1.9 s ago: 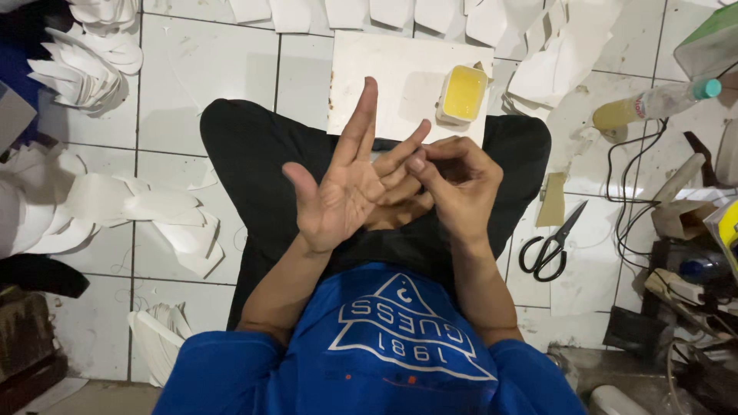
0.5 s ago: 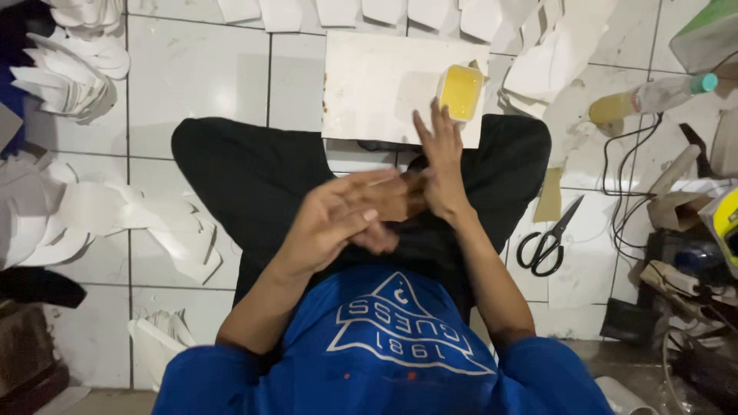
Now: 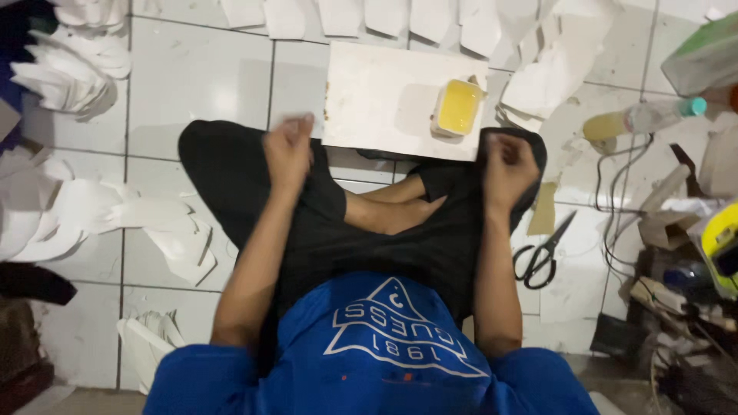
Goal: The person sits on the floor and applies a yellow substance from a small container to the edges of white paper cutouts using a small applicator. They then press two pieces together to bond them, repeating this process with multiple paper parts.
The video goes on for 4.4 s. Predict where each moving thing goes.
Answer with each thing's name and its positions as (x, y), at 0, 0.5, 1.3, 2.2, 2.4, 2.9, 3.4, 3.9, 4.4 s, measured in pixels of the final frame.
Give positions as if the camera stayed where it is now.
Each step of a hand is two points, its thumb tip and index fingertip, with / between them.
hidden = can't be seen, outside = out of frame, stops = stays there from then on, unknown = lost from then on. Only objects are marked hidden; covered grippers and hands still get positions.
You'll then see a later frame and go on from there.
long curved white paper cutout: (242, 12) (242, 12) outside (245, 62) (244, 56) (254, 55) (169, 48) (368, 192) (415, 178)
leaf-shaped white paper cutout: hidden hidden outside (215, 85) (183, 94) (369, 103) (462, 128) (489, 192) (481, 208)
left hand: (303, 116)/(307, 121) outside (153, 7)/(158, 11) (264, 134)/(255, 123) (241, 125)/(218, 103) (233, 70)/(267, 93) (177, 58)/(184, 67) (351, 151)/(361, 129) (409, 211)/(424, 171)
right hand: (496, 138)/(500, 141) (535, 143)/(523, 140) (480, 141)/(475, 138) (210, 90)/(212, 78) (199, 110)/(214, 74) (381, 150)/(372, 133) (461, 159)/(448, 144) (487, 195)/(466, 196) (456, 217)/(470, 213)

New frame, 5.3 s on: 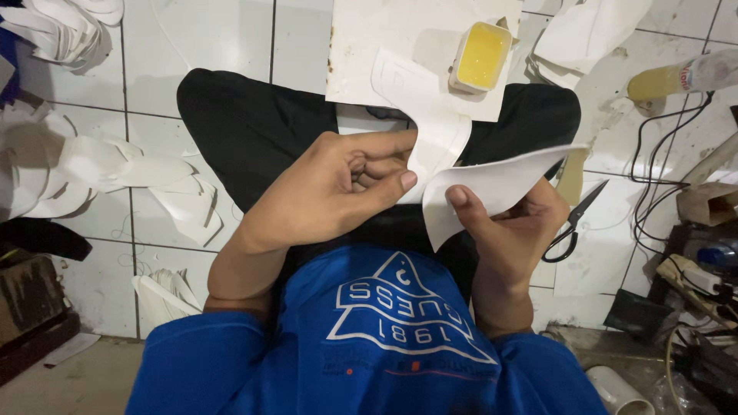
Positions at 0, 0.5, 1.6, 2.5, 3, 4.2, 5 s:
long curved white paper cutout: (436, 133) (442, 126) (432, 138) (427, 153) (452, 133) (417, 135) (414, 148)
leaf-shaped white paper cutout: (494, 184) (480, 198) (421, 213) (415, 204) (440, 169) (453, 135) (439, 113)
left hand: (414, 181)/(443, 138) (424, 196)/(436, 155) (423, 194)/(370, 186) (432, 190)/(424, 170) (430, 170)/(417, 161) (417, 149)/(405, 156) (421, 121)/(396, 131)
right hand: (456, 184)/(483, 199) (450, 198)/(460, 187) (442, 195)/(453, 205) (451, 184)/(458, 188) (492, 131)/(486, 152) (434, 147)/(456, 122) (444, 162)/(462, 141)

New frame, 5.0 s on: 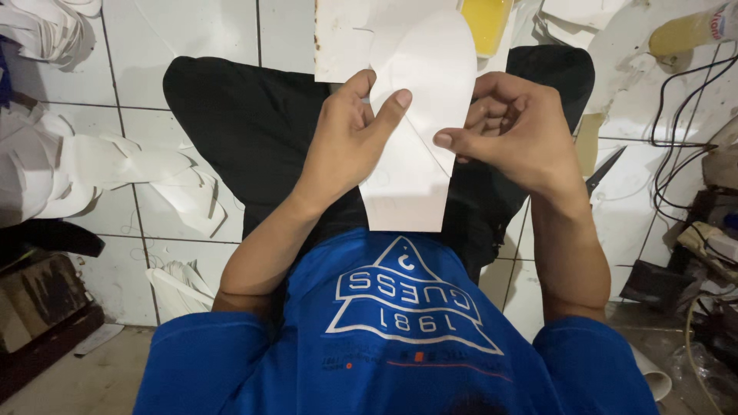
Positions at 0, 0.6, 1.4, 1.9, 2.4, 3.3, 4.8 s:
long curved white paper cutout: (404, 127) (403, 88) (447, 85) (439, 101) (465, 91) (414, 104) (541, 75)
leaf-shaped white paper cutout: (429, 86) (432, 66) (455, 108) (435, 135) (472, 116) (435, 92) (565, 56)
left hand: (409, 97)/(383, 109) (397, 97)/(390, 108) (419, 143)/(399, 142) (403, 152)/(386, 152) (429, 149)/(406, 149) (413, 106)/(407, 99) (390, 67)/(417, 83)
right hand: (437, 140)/(456, 116) (440, 137)/(443, 123) (423, 146)/(441, 123) (465, 118)/(470, 133) (461, 91)/(477, 73) (422, 152)/(427, 138) (569, 58)/(604, 24)

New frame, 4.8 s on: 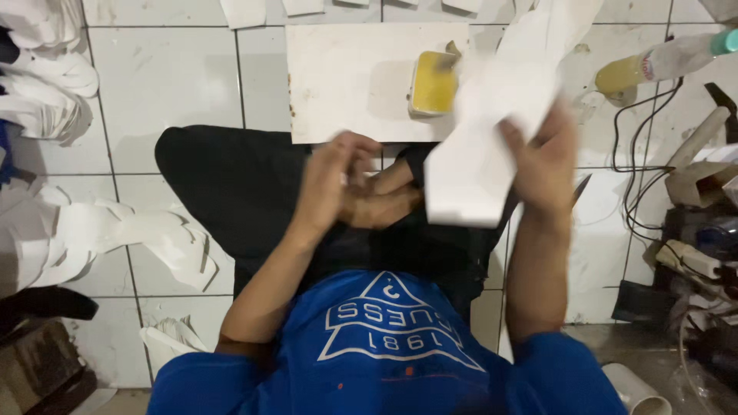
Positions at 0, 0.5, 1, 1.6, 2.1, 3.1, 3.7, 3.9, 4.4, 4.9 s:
long curved white paper cutout: (490, 133) (558, 8) stops
leaf-shaped white paper cutout: (507, 118) (577, 5) stops
long curved white paper cutout: (243, 12) (243, 12) (243, 12) outside (298, 167) (315, 70) (315, 70) (327, 84) (332, 100) (344, 156)
leaf-shaped white paper cutout: hidden hidden hidden outside outside outside (348, 95) (434, 92) (449, 141) (441, 192)
left hand: (351, 142)/(379, 151) (251, 81)/(259, 80) outside outside (293, 158)/(287, 142) (218, 18)/(201, 9) (327, 137)/(325, 115) (338, 125)/(316, 109) (338, 138)/(330, 131) (344, 200)/(353, 165)
right hand: (508, 122)/(533, 93) (536, 76)/(556, 70) (551, 80)/(561, 74) (577, 85)/(594, 70) (314, 121)/(301, 134) (345, 106)/(348, 88) (355, 114)/(360, 103) (424, 110)/(432, 97) (438, 157)/(448, 150) (426, 205)/(452, 178)

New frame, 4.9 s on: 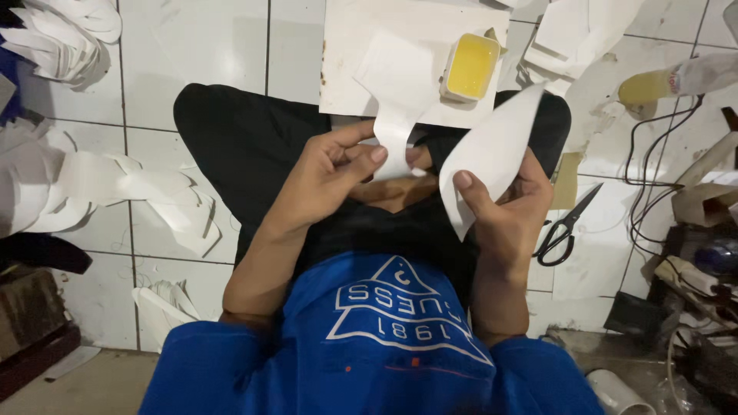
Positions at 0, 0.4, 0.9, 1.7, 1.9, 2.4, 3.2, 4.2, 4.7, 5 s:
long curved white paper cutout: (394, 110) (415, 146) (420, 152) (421, 149) (419, 149) (424, 154) (423, 162) (429, 147) (403, 150) (401, 140)
leaf-shaped white paper cutout: (489, 156) (494, 184) (486, 191) (457, 217) (440, 226) (411, 228) (405, 222) (427, 187) (442, 165) (435, 159)
left hand: (388, 156)/(398, 124) (403, 190)/(420, 156) (407, 202)/(425, 165) (403, 209)/(414, 175) (404, 213)/(415, 177) (399, 208)/(403, 181) (413, 209)/(402, 195) (412, 191)/(402, 179) (402, 148)/(393, 170) (394, 144)/(392, 167)
right hand: (463, 174)/(490, 151) (454, 195)/(494, 183) (443, 198)/(479, 194) (426, 211)/(442, 205) (419, 218)/(424, 214) (423, 218)/(424, 216) (430, 208)/(440, 209) (472, 159)/(457, 176) (422, 145)/(429, 148) (418, 161)/(434, 143)

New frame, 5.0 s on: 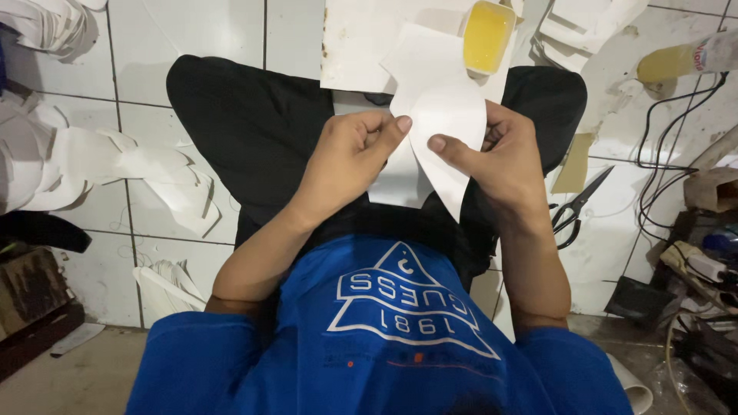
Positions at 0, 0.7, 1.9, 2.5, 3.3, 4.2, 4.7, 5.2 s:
long curved white paper cutout: (409, 115) (410, 150) (424, 92) (479, 96) (462, 117) (427, 91) (409, 132) (411, 134)
leaf-shaped white paper cutout: (447, 136) (445, 116) (460, 105) (483, 125) (451, 150) (445, 93) (429, 107) (422, 107)
left hand: (402, 120)/(399, 146) (413, 119)/(400, 129) (420, 131)/(410, 129) (429, 167)/(413, 152) (408, 160)/(396, 157) (427, 141)/(410, 148) (418, 123)/(403, 120) (405, 112)/(394, 118)
right hand: (426, 139)/(444, 120) (437, 149)/(445, 121) (431, 164)/(436, 148) (443, 155)/(451, 123) (484, 138)/(488, 137) (433, 110)/(442, 91) (413, 138)/(426, 115) (427, 173)/(442, 166)

